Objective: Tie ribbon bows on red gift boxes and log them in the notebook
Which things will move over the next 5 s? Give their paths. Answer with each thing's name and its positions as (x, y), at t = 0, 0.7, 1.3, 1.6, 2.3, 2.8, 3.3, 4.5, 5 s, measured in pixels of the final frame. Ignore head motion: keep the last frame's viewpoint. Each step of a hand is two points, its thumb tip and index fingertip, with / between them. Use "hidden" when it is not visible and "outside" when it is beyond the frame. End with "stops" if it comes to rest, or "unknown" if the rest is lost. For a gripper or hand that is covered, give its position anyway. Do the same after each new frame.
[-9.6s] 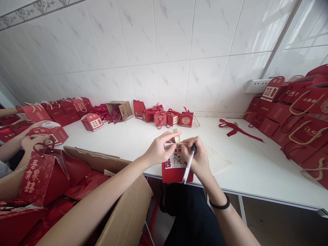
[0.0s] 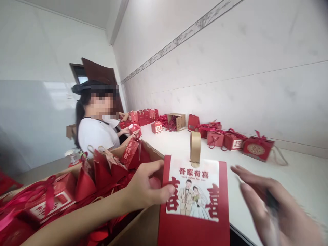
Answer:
red gift box with wedding couple picture and gold loop: (194, 198) (203, 218) (172, 228) (170, 227) (178, 231) (176, 231) (176, 237) (190, 242) (190, 241)
clear pen with black grip: (273, 217) (251, 234) (214, 225) (207, 222) (213, 231) (214, 227) (212, 228) (238, 244) (233, 243)
left hand: (172, 186)/(178, 172) (182, 192)/(187, 181) (167, 172)/(177, 163) (168, 172)/(173, 151) (171, 178)/(183, 160) (172, 180)/(183, 160) (170, 184)/(183, 160) (174, 187)/(190, 160) (179, 184)/(189, 159)
right hand: (239, 188)/(236, 178) (211, 170)/(221, 176) (178, 170)/(186, 175) (175, 171)/(183, 176) (181, 175)/(188, 179) (181, 176)/(188, 180) (178, 178)/(187, 184) (191, 180)/(199, 184) (191, 183)/(202, 183)

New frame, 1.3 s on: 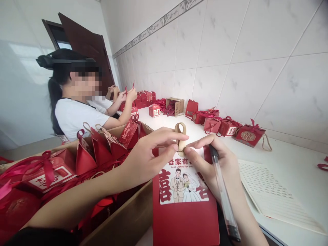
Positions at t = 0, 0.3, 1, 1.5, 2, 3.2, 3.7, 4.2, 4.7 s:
red gift box with wedding couple picture and gold loop: (184, 195) (182, 194) (189, 197) (186, 197) (185, 201) (199, 205) stops
clear pen with black grip: (223, 191) (217, 190) (223, 196) (222, 194) (220, 194) (244, 205) (240, 205) stops
left hand: (179, 148)/(189, 139) (178, 149)/(184, 129) (180, 154)/(192, 138) (181, 156)/(192, 138) (179, 159)/(192, 139) (183, 162)/(200, 138) (189, 160)/(198, 137) (188, 162)/(198, 139) (187, 162)/(199, 139)
right hand: (188, 147)/(196, 152) (185, 148)/(192, 152) (191, 152)/(198, 155) (190, 153)/(196, 157) (187, 155)/(194, 159) (201, 156)/(208, 159) (201, 158)/(211, 159) (199, 158)/(209, 161) (200, 158)/(208, 162)

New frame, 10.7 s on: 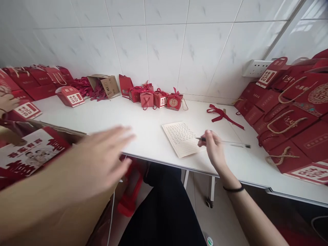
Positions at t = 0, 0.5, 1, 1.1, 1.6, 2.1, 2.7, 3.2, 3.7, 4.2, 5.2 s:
clear pen with black grip: (223, 142) (203, 131) (205, 131) (205, 131) (204, 132) (203, 131) (203, 131) (210, 127) (206, 128) (212, 121) (205, 125)
right hand: (206, 129)/(203, 140) (184, 130)/(189, 135) (185, 131)/(192, 136) (185, 131)/(193, 136) (186, 135)/(194, 138) (187, 134)/(194, 138) (187, 135)/(194, 138) (192, 123)/(197, 130) (203, 123)/(199, 120) (212, 122)/(206, 118) (203, 123)/(205, 126)

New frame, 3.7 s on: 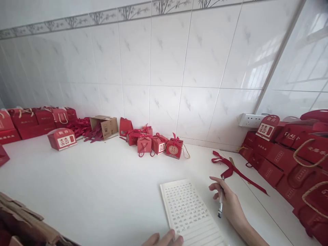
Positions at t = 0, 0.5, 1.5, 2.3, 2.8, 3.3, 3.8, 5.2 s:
clear pen with black grip: (221, 197) (227, 184) (218, 189) (216, 189) (216, 189) (216, 189) (220, 190) (243, 216)
small red gift box with ribbon bow and red cord handle: (144, 144) (144, 144) (144, 143) (142, 143) (140, 141) (139, 150) (136, 163) (157, 232)
right hand: (216, 187)/(210, 180) (228, 187)/(217, 178) (216, 185)/(219, 189) (215, 186)/(217, 189) (215, 187)/(217, 189) (215, 187)/(216, 190) (217, 190)/(219, 191) (234, 219)/(227, 195)

